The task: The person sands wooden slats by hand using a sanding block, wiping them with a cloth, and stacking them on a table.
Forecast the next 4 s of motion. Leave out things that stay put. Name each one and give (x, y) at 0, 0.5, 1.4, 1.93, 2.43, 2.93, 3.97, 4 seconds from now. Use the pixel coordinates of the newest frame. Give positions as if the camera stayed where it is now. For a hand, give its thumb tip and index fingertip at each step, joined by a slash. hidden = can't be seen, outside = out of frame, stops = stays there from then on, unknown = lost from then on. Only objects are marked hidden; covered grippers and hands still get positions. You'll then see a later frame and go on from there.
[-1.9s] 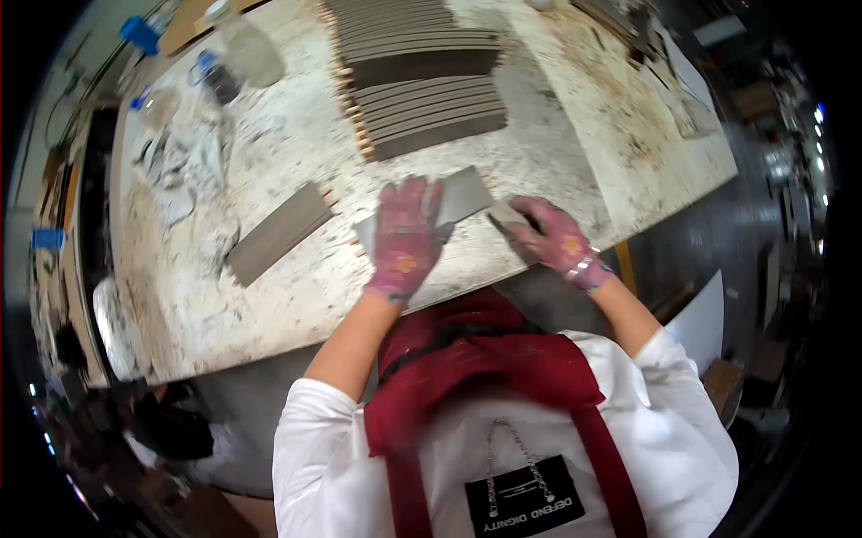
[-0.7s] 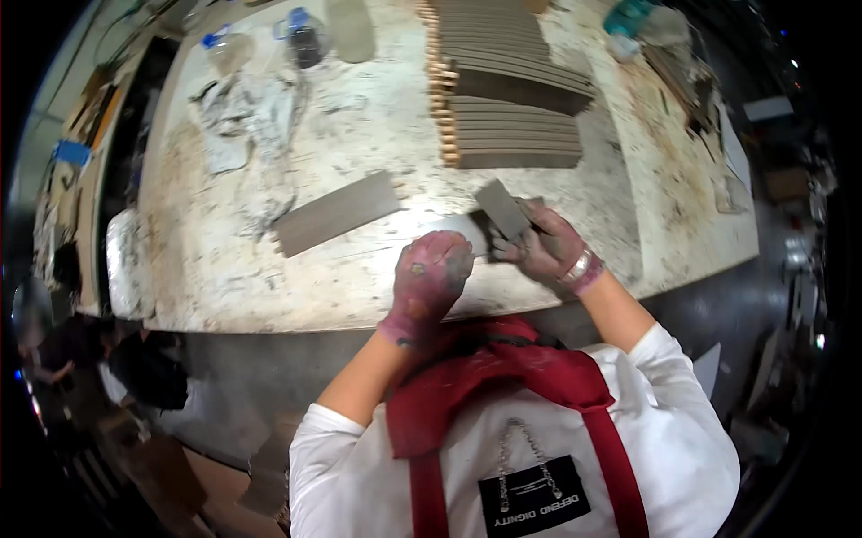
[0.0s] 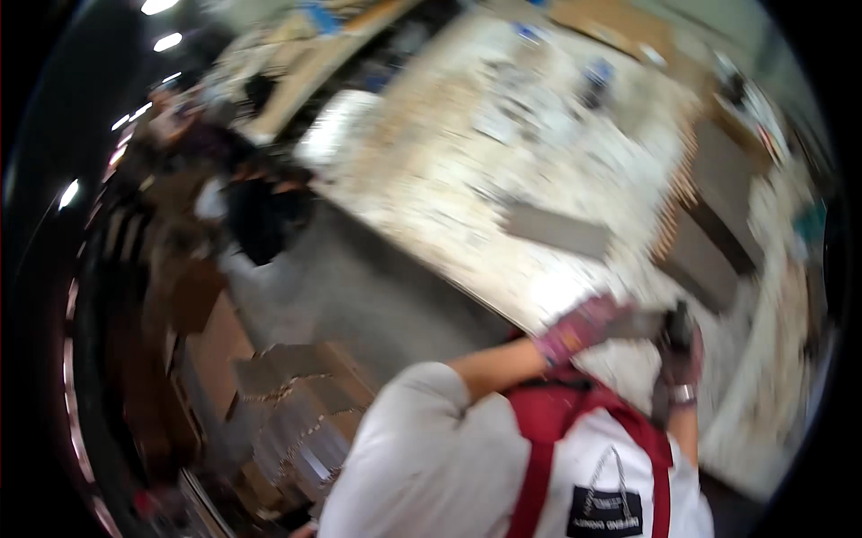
gray wooden slat with dowels: (633, 324) (635, 328) (616, 340) (589, 283) (547, 238) (545, 231) stops
small sanding block: (677, 327) (610, 322) (693, 364) (688, 368) (689, 366) (690, 347) hidden hidden
left hand: (601, 332)/(618, 295) (595, 330)/(591, 266) (554, 294)/(572, 278) (569, 303)/(593, 266) (527, 259)/(555, 225) (504, 262)/(506, 247) (331, 345)/(332, 340) (331, 343)/(333, 338)
right hand: (694, 331)/(683, 314) (609, 345)/(619, 318) (700, 370)/(708, 361) (698, 373)/(704, 365) (696, 372)/(706, 366) (694, 354)/(717, 338) (376, 248)/(359, 232) (369, 236)/(353, 220)

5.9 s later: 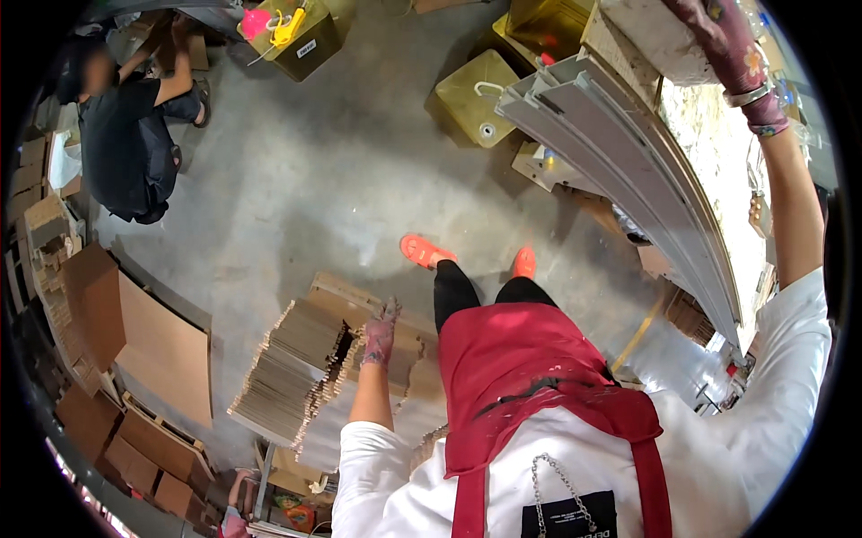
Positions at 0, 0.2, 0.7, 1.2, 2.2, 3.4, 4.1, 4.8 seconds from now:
left hand: (388, 305)/(389, 299) (383, 316)/(381, 311) (358, 249)/(371, 243) (291, 82)/(294, 85) outside unknown

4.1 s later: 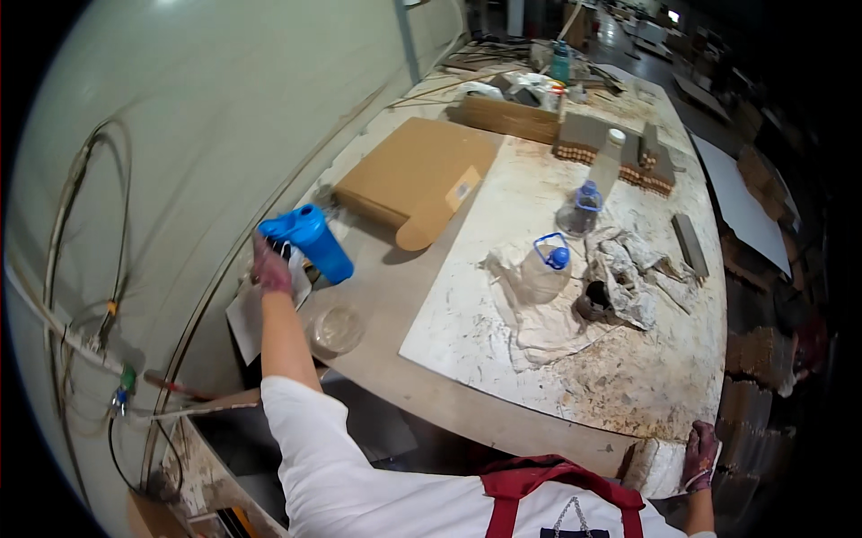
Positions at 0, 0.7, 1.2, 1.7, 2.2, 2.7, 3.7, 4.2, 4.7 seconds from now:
blue shaker bottle: (317, 243) (343, 224) (370, 204) (707, 415) (702, 515) (738, 505) hidden hidden hidden
left hand: (255, 236)/(259, 232) (362, 201)/(348, 184) (311, 220)/(307, 200) (653, 457)/(685, 359) (650, 492)/(691, 408) (659, 532)/(719, 463) (664, 521)/(753, 491) unknown
right hand: (694, 434)/(696, 427) (680, 432)/(685, 425) (684, 435)/(687, 428) (669, 435)/(673, 419) (663, 428)/(670, 408) (766, 443)/(728, 350) unknown

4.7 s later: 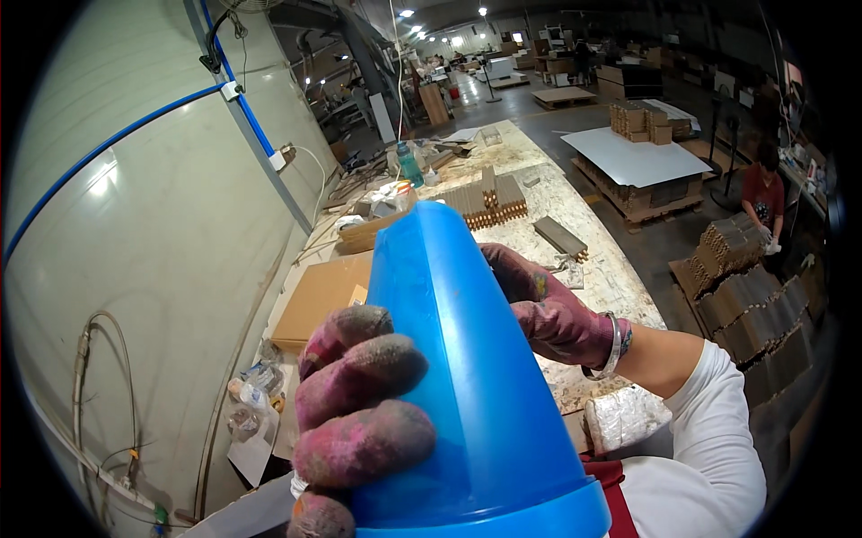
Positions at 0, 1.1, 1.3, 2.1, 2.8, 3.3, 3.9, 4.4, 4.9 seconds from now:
blue shaker bottle: (461, 383) (463, 374) (464, 373) (467, 373) (467, 366) (515, 406) (525, 363) (536, 358) (505, 392)
left hand: (367, 470)/(386, 430) (385, 444)/(368, 376) (394, 436)/(372, 366) (423, 446)/(379, 343) (419, 441)/(360, 322) (480, 393)/(456, 303) (535, 421)/(494, 307) (523, 372)/(534, 317) (457, 358)/(469, 350)
right hand: (493, 314)/(451, 251) (496, 305)/(453, 245) (494, 304)/(454, 243) (516, 287)/(462, 235) (517, 226)/(446, 208) (538, 299)/(508, 289) (559, 374)/(533, 364) (554, 386)/(532, 379) (551, 381)/(517, 405)

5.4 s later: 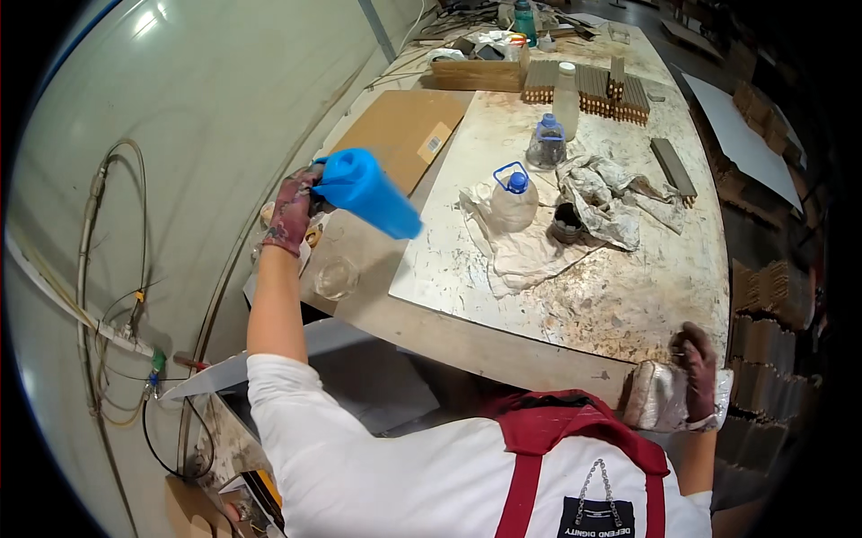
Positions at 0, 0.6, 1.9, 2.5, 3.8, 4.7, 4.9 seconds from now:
small sanding block: hidden hidden hidden hidden (687, 95) (652, 99) (653, 102)
blue shaker bottle: (368, 195) (343, 211) (322, 222) stops
left hand: (314, 171)/(327, 169) (306, 187)/(305, 191) (675, 407)/(696, 368) (640, 349)/(632, 324) (670, 183)/(655, 167) (622, 99)/(605, 69) (602, 99)/(579, 77)
right hand: (686, 344)/(685, 327) (706, 375)/(718, 359) (704, 391)/(714, 364) (734, 383)/(733, 361) (757, 218)/(752, 214) (648, 119)/(638, 96) (649, 119)/(642, 103)

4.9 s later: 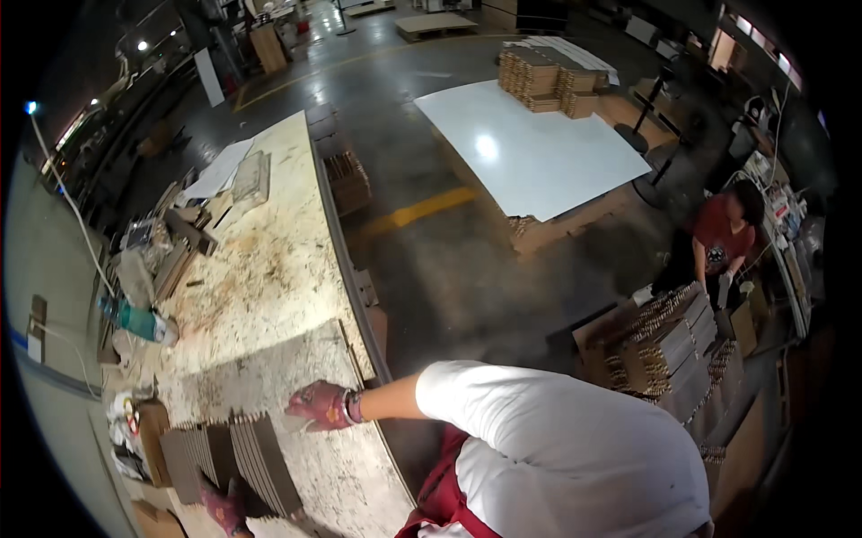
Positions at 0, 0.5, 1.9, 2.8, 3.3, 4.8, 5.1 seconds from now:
small sanding block: (295, 420) (305, 373) (295, 397) (295, 393) (298, 392) (304, 436) (304, 436)
small stack of gray slats: (220, 461) (297, 468) (319, 480) (329, 478) stops
gray-brown wooden slat with dowels: hidden hidden hidden (308, 475) (315, 478) outside outside
left hand: (237, 482)/(199, 469) (308, 497)/(275, 494) (331, 445)/(285, 437) (291, 436)/(288, 431) (307, 442)/(305, 431) outside outside
right hand: (312, 431)/(288, 410) (317, 383)/(305, 368) (309, 395)/(302, 382) (310, 395)/(301, 382) (311, 396)/(303, 380) outside outside

